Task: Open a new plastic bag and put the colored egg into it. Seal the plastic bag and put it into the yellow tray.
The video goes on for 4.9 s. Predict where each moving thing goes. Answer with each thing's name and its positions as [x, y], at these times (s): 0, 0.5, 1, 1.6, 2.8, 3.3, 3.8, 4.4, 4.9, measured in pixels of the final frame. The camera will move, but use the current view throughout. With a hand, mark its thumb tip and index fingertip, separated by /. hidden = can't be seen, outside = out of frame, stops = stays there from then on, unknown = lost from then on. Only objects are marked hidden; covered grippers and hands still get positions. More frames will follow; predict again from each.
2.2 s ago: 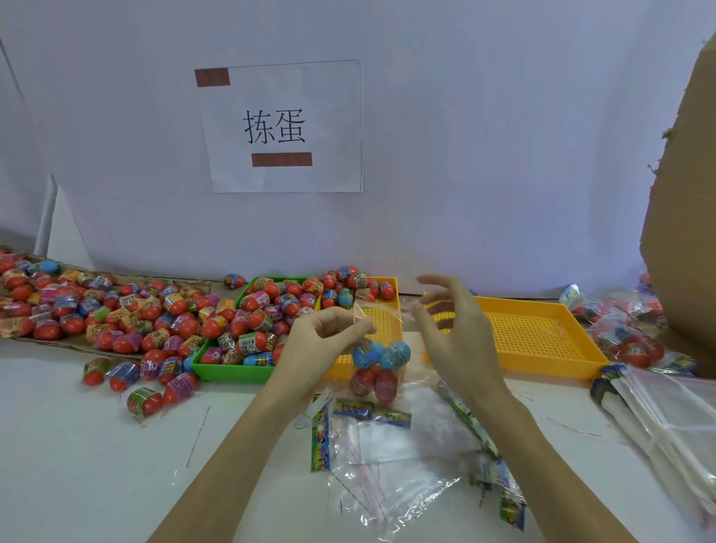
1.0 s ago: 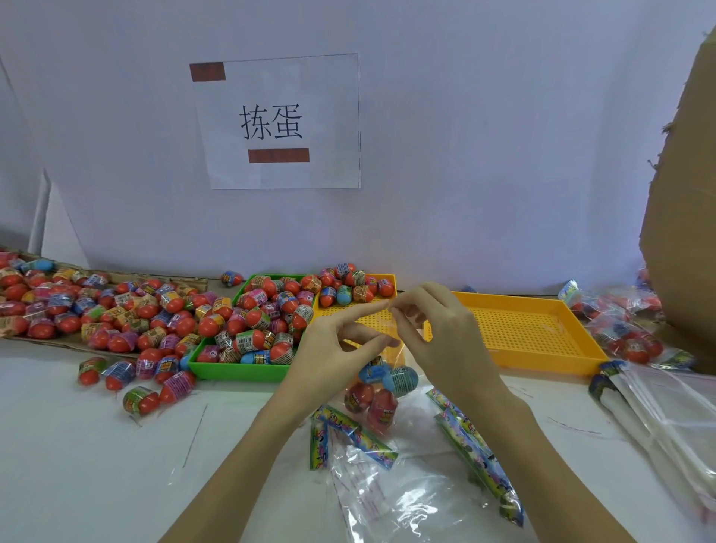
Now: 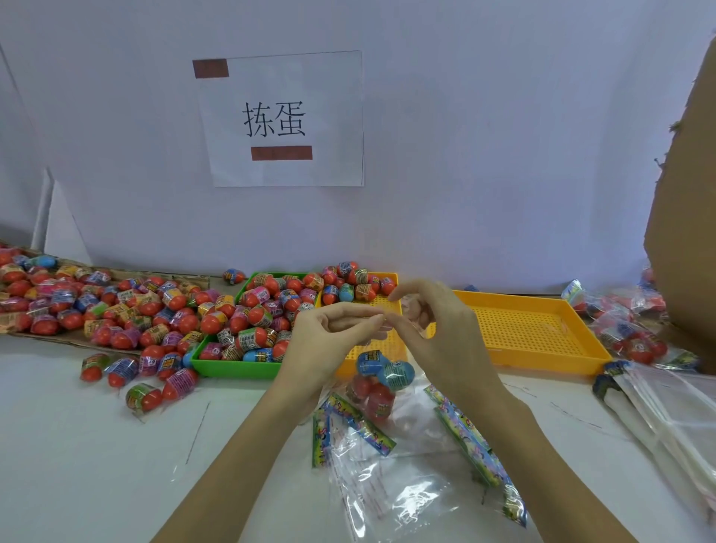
clear plastic bag with two red and two blue eggs: [375, 386] [375, 389] [375, 390] [373, 392] [365, 366] [366, 367] [380, 370] [399, 356] [402, 353]
left hand: [381, 317]/[382, 311] [374, 316]/[378, 324] [375, 311]/[385, 316] [385, 326]/[387, 321] [347, 312]/[350, 303] [350, 311]/[350, 303] [343, 294]/[362, 308] [372, 330]/[369, 323] [368, 325]/[369, 314]
right hand: [389, 312]/[392, 301] [399, 310]/[393, 303] [385, 318]/[391, 304] [393, 320]/[393, 317] [425, 335]/[425, 331] [408, 343]/[406, 350] [409, 322]/[407, 334] [430, 311]/[424, 317] [436, 308]/[427, 299]

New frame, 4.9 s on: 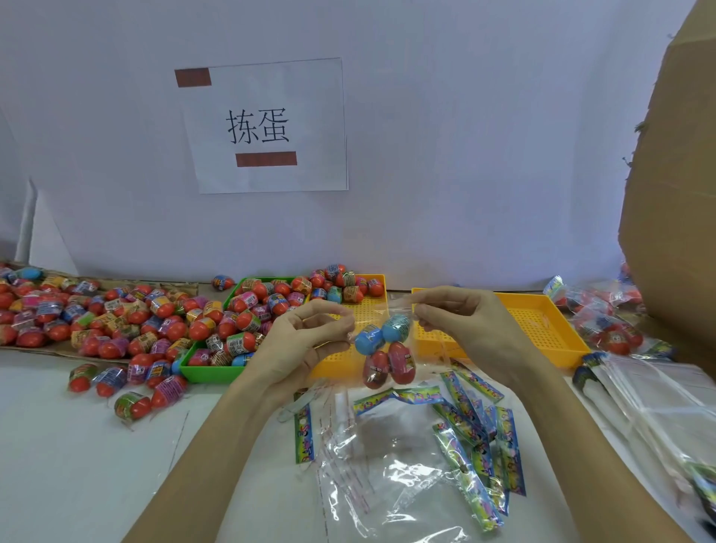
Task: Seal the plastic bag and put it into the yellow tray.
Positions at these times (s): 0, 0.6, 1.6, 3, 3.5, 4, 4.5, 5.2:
clear plastic bag with two red and two blue eggs: [386, 352] [384, 354] [372, 351] [374, 340] [373, 330] [372, 316] [392, 338] [361, 302]
left hand: [352, 325]/[353, 315] [346, 323]/[355, 309] [355, 324]/[355, 305] [352, 307]/[361, 309] [338, 305]/[347, 306] [333, 308]/[339, 308] [360, 310]/[365, 315] [318, 295]/[322, 296]
right hand: [418, 306]/[409, 299] [423, 314]/[415, 315] [402, 330]/[401, 331] [412, 302]/[402, 306] [416, 295]/[402, 309] [398, 304]/[390, 311] [411, 306]/[404, 314] [406, 291]/[388, 310]

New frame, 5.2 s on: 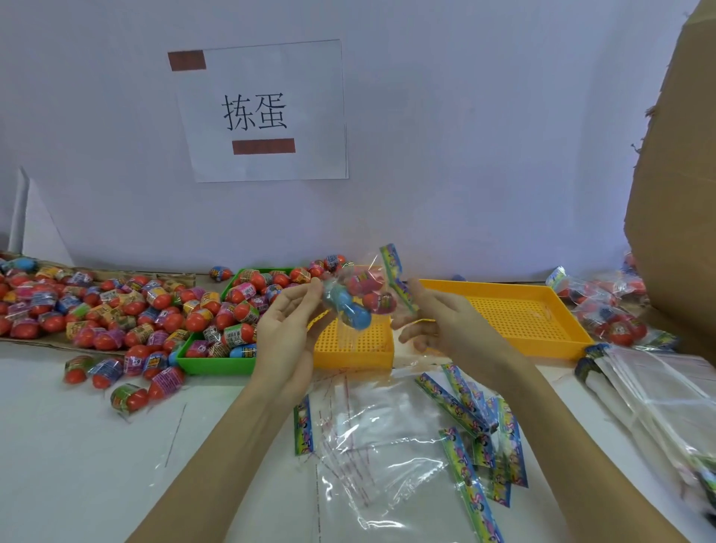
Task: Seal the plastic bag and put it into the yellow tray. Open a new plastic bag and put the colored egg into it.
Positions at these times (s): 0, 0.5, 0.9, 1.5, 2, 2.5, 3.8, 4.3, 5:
clear plastic bag with two red and two blue eggs: [361, 293] [378, 286] [382, 293] [377, 287] [394, 299] [394, 301] [586, 276] stops
clear plastic bag with colorful header: [399, 493] [399, 493] [399, 493] [399, 493] [399, 493] [399, 493] [399, 493] [399, 468] [402, 298]
left hand: [318, 286]/[322, 287] [369, 317]/[343, 270] [365, 323]/[349, 288] [369, 304]/[354, 284] [393, 335]/[371, 285] [366, 311]/[362, 298] [428, 426]/[421, 394] [422, 403]/[419, 378] [390, 335]/[366, 313]
right hand: [408, 282]/[389, 302] [420, 290]/[406, 310] [416, 296]/[399, 298] [437, 278]/[426, 280] [395, 302]/[390, 292] [401, 298]/[394, 296] [408, 371]/[423, 376] [417, 442]/[424, 421] [445, 297]/[450, 308]

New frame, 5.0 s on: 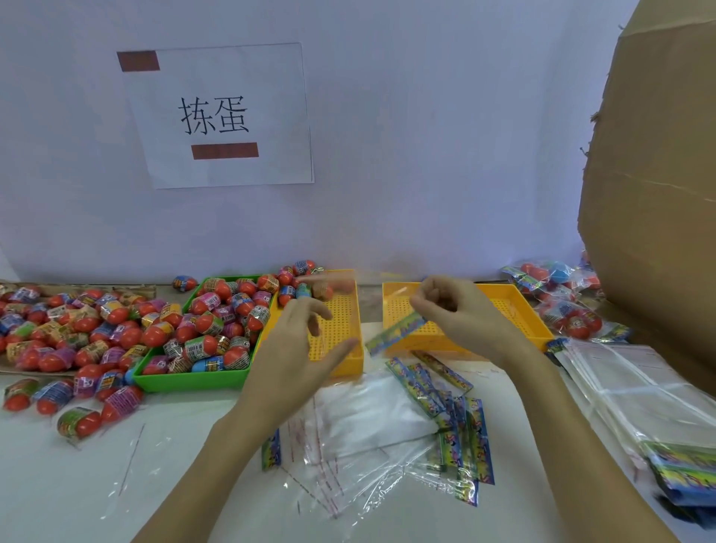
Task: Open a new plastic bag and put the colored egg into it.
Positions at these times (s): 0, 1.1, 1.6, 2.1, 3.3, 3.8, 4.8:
clear plastic bag with colorful header: [364, 302] [331, 362] [331, 365] [329, 350] [331, 369] [336, 359] [285, 339]
left hand: [357, 339]/[333, 318] [354, 323]/[317, 334] [359, 340]/[337, 312] [344, 329]/[335, 321] [363, 364]/[358, 328] [354, 362]/[350, 325] [309, 318]/[294, 302]
right hand: [411, 299]/[416, 310] [345, 294]/[342, 307] [341, 326]/[348, 326] [334, 321]/[341, 321] [354, 313]/[361, 317] [364, 296]/[374, 301] [361, 312]/[345, 308]

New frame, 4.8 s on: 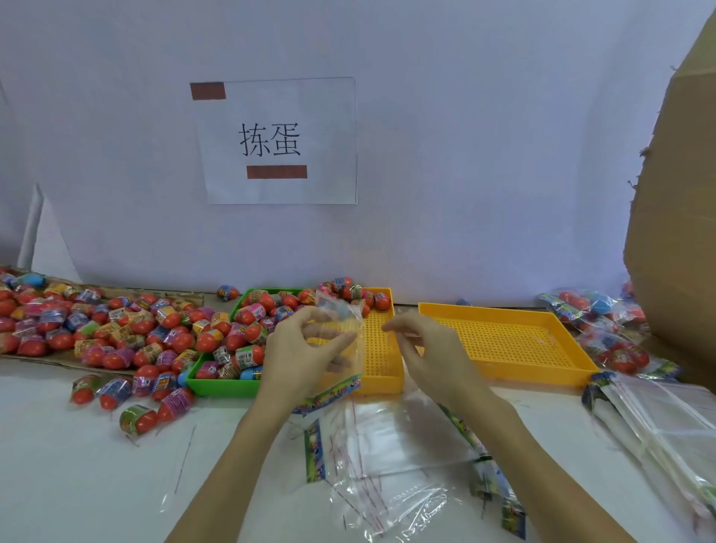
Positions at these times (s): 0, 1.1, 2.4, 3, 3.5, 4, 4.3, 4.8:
clear plastic bag with colorful header: [333, 353] [346, 370] [382, 390] [376, 405] [384, 388] [347, 343] [305, 322] [316, 319]
red toy egg: hidden [413, 310] [373, 345] [367, 395] [389, 370] [338, 354] hidden hidden
blue toy egg: [346, 310] [346, 310] [346, 310] [346, 310] [346, 310] [352, 306] [355, 305] [359, 302]
left hand: [351, 333]/[337, 317] [358, 341]/[350, 323] [386, 356]/[386, 327] [377, 351]/[378, 332] [406, 360]/[400, 336] [346, 327]/[346, 334] [302, 305]/[298, 305] [322, 308]/[313, 298]
right hand: [401, 330]/[385, 325] [420, 305]/[411, 303] [380, 344]/[377, 334] [369, 351]/[373, 338] [394, 331]/[389, 307] [401, 330]/[387, 320] [360, 333]/[341, 311] [352, 306]/[354, 289]

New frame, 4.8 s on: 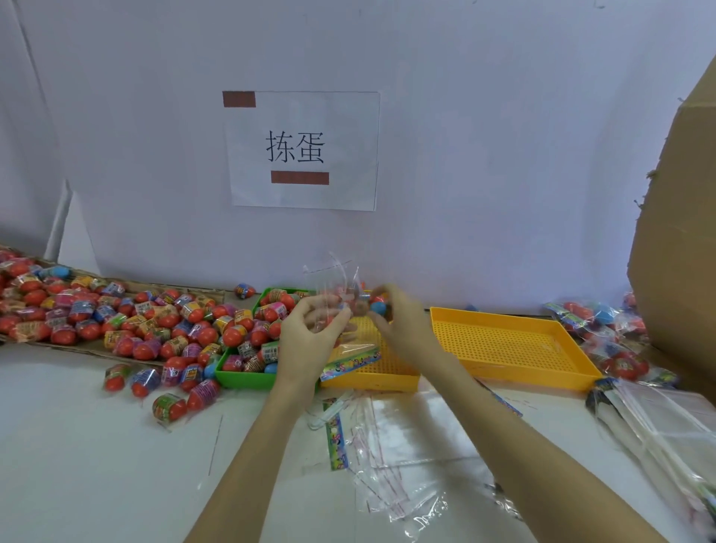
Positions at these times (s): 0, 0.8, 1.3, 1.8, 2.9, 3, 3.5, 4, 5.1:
clear plastic bag with colorful header: [341, 321] [394, 372] [395, 374] [388, 374] [397, 385] [396, 386] [396, 385] [397, 379] [392, 383]
red toy egg: hidden [381, 362] [387, 372] [378, 373] [389, 383] [390, 383] [390, 385] [385, 376] [380, 377]
blue toy egg: [379, 307] [421, 317] [410, 328] [401, 325] [416, 334] [414, 339] [414, 344] [412, 344] [405, 345]
left hand: [348, 311]/[339, 301] [414, 362]/[409, 331] [410, 343]/[407, 327] [401, 338]/[398, 324] [414, 348]/[409, 334] [415, 348]/[410, 332] [413, 346]/[411, 342] [407, 334]/[409, 334] [392, 326]/[405, 342]
right hand: [372, 311]/[374, 294] [429, 323]/[427, 297] [450, 319]/[437, 304] [482, 355]/[474, 347] [430, 331]/[421, 321] [416, 347]/[410, 329] [417, 352]/[409, 335] [412, 356]/[408, 328] [427, 346]/[419, 335]

